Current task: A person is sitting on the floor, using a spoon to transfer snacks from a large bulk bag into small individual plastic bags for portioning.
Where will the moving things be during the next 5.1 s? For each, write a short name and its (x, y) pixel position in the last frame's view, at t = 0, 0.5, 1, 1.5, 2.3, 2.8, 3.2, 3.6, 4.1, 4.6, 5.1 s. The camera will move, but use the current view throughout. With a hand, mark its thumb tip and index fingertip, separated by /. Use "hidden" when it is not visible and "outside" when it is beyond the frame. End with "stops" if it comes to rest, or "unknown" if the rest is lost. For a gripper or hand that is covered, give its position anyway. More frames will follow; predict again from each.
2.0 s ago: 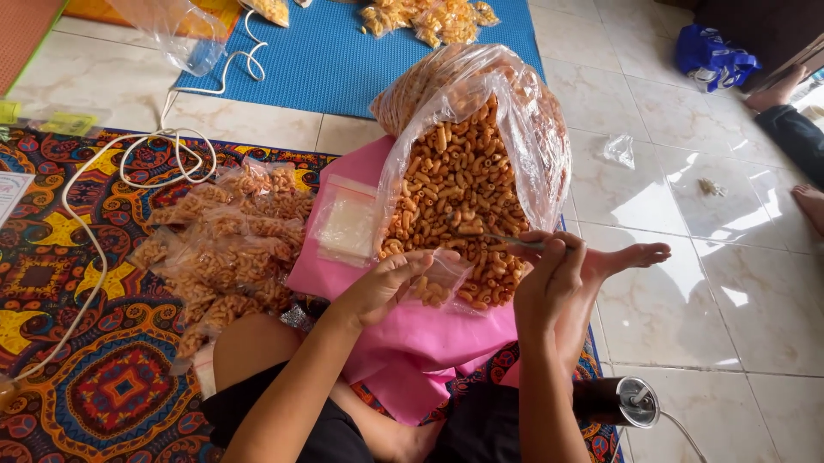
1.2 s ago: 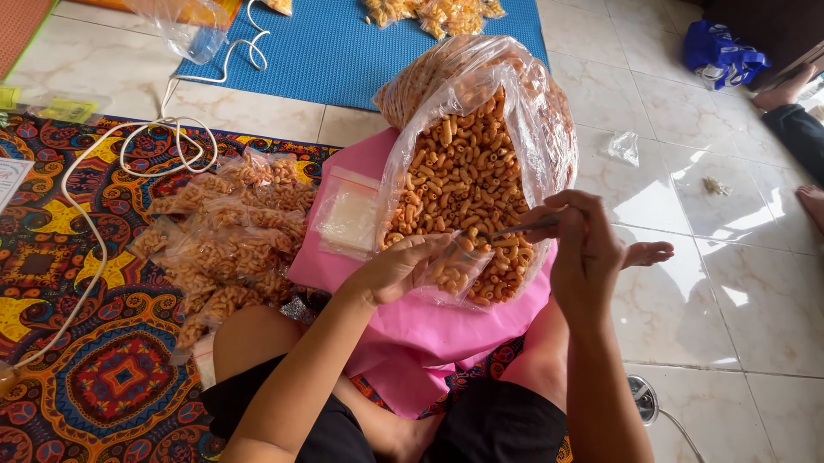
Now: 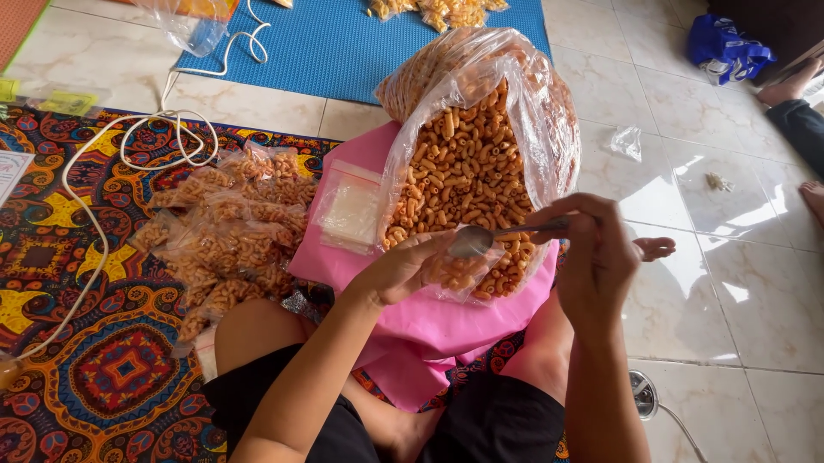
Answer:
metal spoon: (509, 231) (441, 236) (508, 243) (498, 214) (507, 226) (499, 244) (523, 246) (500, 229) (490, 195) (524, 223) (501, 217)
small clear zip bag: (458, 268) (426, 307) (414, 291) (429, 274) (456, 264) (454, 276) (444, 287) (437, 281) (428, 276) (419, 269) (428, 266)
left hand: (453, 230)/(470, 247) (413, 280)/(428, 294) (410, 258)/(430, 268) (415, 248)/(435, 253) (450, 222)/(467, 243) (445, 243)/(459, 255) (444, 249)/(461, 267) (434, 244)/(454, 261) (424, 246)/(442, 249) (411, 245)/(442, 244) (421, 242)/(447, 241)
right hand: (583, 212)/(557, 211) (512, 232)/(497, 238) (583, 238)/(556, 246) (556, 224)/(536, 229) (572, 206)/(545, 206) (573, 219)/(546, 223) (617, 232)/(580, 230) (569, 221)/(542, 221) (558, 199)/(542, 201) (603, 208)/(579, 206) (557, 215)/(544, 215)

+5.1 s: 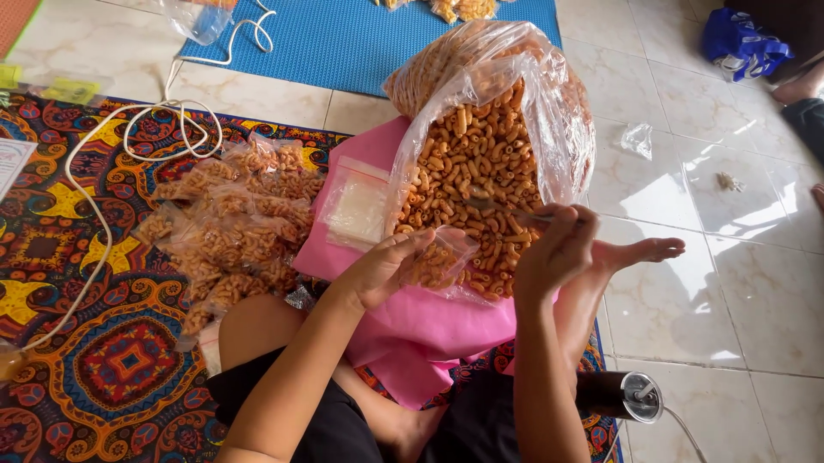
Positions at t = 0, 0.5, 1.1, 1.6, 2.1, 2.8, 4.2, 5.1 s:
metal spoon: (515, 212) (546, 206) (537, 203) (532, 216) (532, 217) (521, 236) (548, 260) (557, 325)
small clear zip bag: (439, 260) (446, 245) (460, 242) (469, 246) (462, 252) (425, 223) (461, 275) (468, 266)
left hand: (433, 235)/(458, 235) (439, 219)/(465, 217) (453, 214)/(471, 221) (475, 251)/(504, 223) (470, 251)/(476, 250) (404, 184)/(442, 197) (454, 246)/(472, 261) (470, 249)/(485, 255)
right hand: (573, 211)/(560, 211) (639, 204)/(615, 190) (622, 203)/(598, 193) (605, 185)/(588, 179) (620, 203)/(600, 191) (583, 233)/(548, 247) (634, 277)/(614, 268) (562, 259)/(548, 248)

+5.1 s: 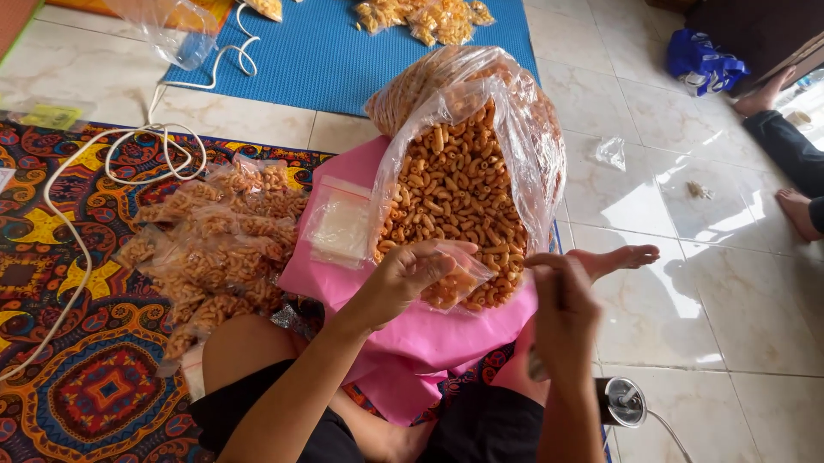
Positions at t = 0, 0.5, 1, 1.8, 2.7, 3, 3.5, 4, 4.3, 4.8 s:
metal spoon: (539, 337) (506, 333) (511, 341) (585, 376) (550, 416) (552, 415) (498, 399) (483, 385) hidden hidden
small clear zip bag: (451, 282) (450, 287) (447, 307) (134, 215) hidden hidden hidden hidden hidden hidden
small clear zip bag: hidden hidden hidden hidden (345, 223) (341, 220) (373, 340) (410, 323) (414, 321) (413, 313)
left hand: (451, 265)/(467, 271) (448, 274)/(464, 270) (451, 306)/(455, 298) (90, 193)/(84, 174) (335, 196)/(321, 200) (330, 197)/(325, 193) (378, 309)/(386, 304) (388, 321)/(381, 296) (435, 362)/(423, 349) (417, 357)/(418, 359)
right hand: (541, 272)/(527, 261) (479, 286)/(479, 276) (473, 312)/(473, 304) (556, 347)/(546, 347) (563, 354)/(555, 347) (559, 357)/(551, 351) (487, 356)/(472, 350) (466, 345)/(462, 333) (436, 355)/(433, 338) (417, 370)/(424, 353)

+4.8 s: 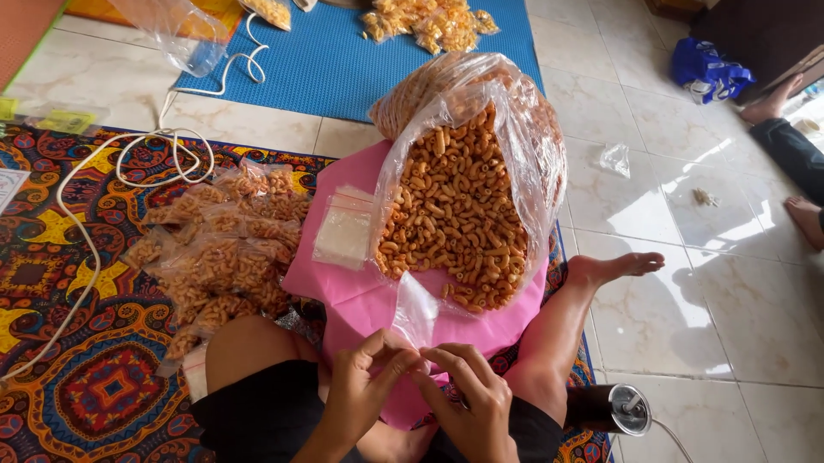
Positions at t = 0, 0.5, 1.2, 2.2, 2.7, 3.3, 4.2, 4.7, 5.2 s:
metal spoon: hidden hidden hidden hidden hidden hidden (484, 183) (465, 180) (467, 234)
small clear zip bag: (413, 315) (398, 353) (397, 356) (412, 404) (406, 406) (403, 399) (399, 301) stops
left hand: (417, 359)/(418, 361) (423, 373)/(413, 369) (401, 371)/(398, 372) (415, 415)/(434, 396) (406, 405)/(432, 390) (400, 394)/(423, 380) (388, 283)/(409, 268) (385, 293)/(408, 279) (387, 276)/(408, 264)
right hand: (416, 373)/(424, 355) (423, 376)/(418, 360) (428, 400)/(414, 365) (412, 434)/(412, 406) (415, 424)/(405, 396) (422, 406)/(414, 387) (520, 222)/(502, 207) (498, 242)/(481, 230) (493, 276)/(474, 263)

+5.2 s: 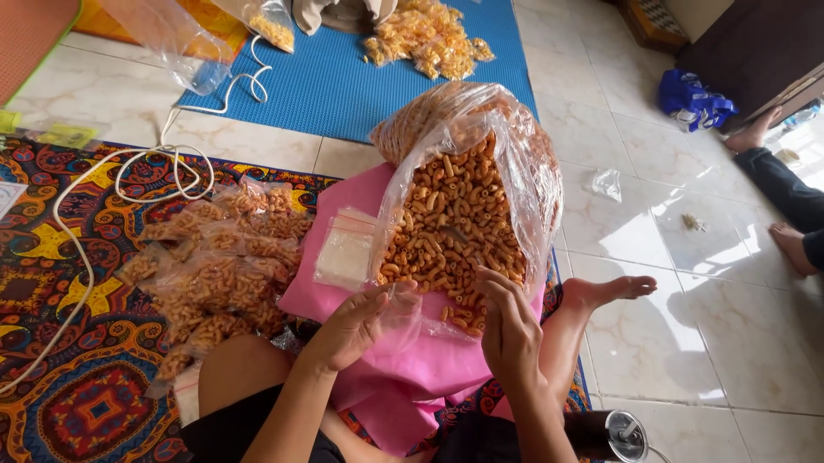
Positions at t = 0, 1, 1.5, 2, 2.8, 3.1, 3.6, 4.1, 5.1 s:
metal spoon: (469, 255) (482, 213) (500, 211) (520, 209) (505, 331) (490, 305) (486, 291) (518, 268) (514, 254)
small clear zip bag: (397, 316) (396, 312) (397, 309) (398, 315) (399, 316) (401, 312) (400, 301) (422, 296) (432, 298)
left hand: (387, 294)/(408, 282) (386, 291)/(404, 280) (387, 291)/(406, 280) (388, 291)/(408, 283) (385, 300)/(383, 304) (388, 290)/(409, 278) (386, 277)/(410, 266) (417, 266)/(438, 266) (434, 267)/(451, 272)
right hand: (494, 298)/(476, 284) (468, 256)/(453, 242) (504, 215)/(490, 199) (555, 251)/(531, 244) (574, 307)/(559, 309) (557, 292)/(538, 300) (550, 291)/(528, 297) (598, 271)/(577, 273) (579, 231)/(556, 235)

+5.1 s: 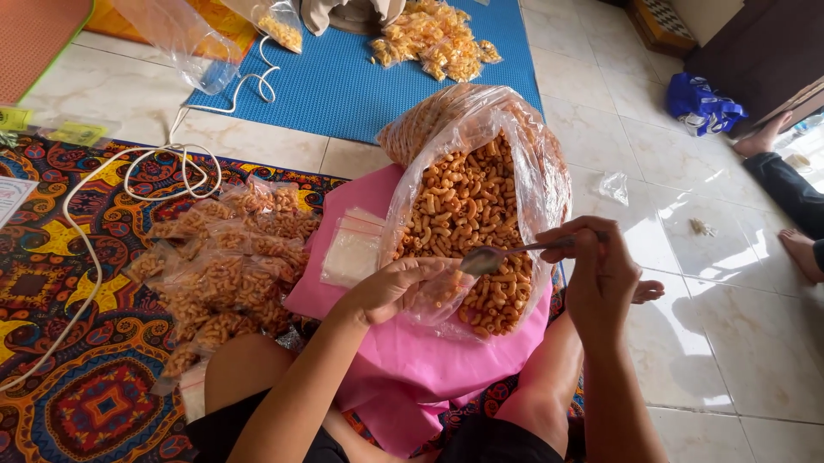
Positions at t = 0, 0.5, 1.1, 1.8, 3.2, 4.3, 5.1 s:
metal spoon: (521, 250) (530, 254) (495, 286) (511, 273) (478, 272) (486, 300) (544, 261)
small clear zip bag: (438, 293) (425, 286) (404, 275) (406, 278) (435, 290) (397, 258) (430, 290)
left hand: (440, 262)/(457, 268) (420, 257)/(444, 259) (388, 251)/(418, 241) (395, 254)/(424, 245) (431, 262)/(455, 269) (381, 218)/(418, 221) (430, 258)/(454, 264)
right hand: (588, 227)/(565, 231) (632, 242)/(594, 241) (558, 286)/(535, 285) (580, 272)/(560, 268) (533, 241)/(504, 247) (550, 286)/(522, 293) (646, 263)/(616, 253)

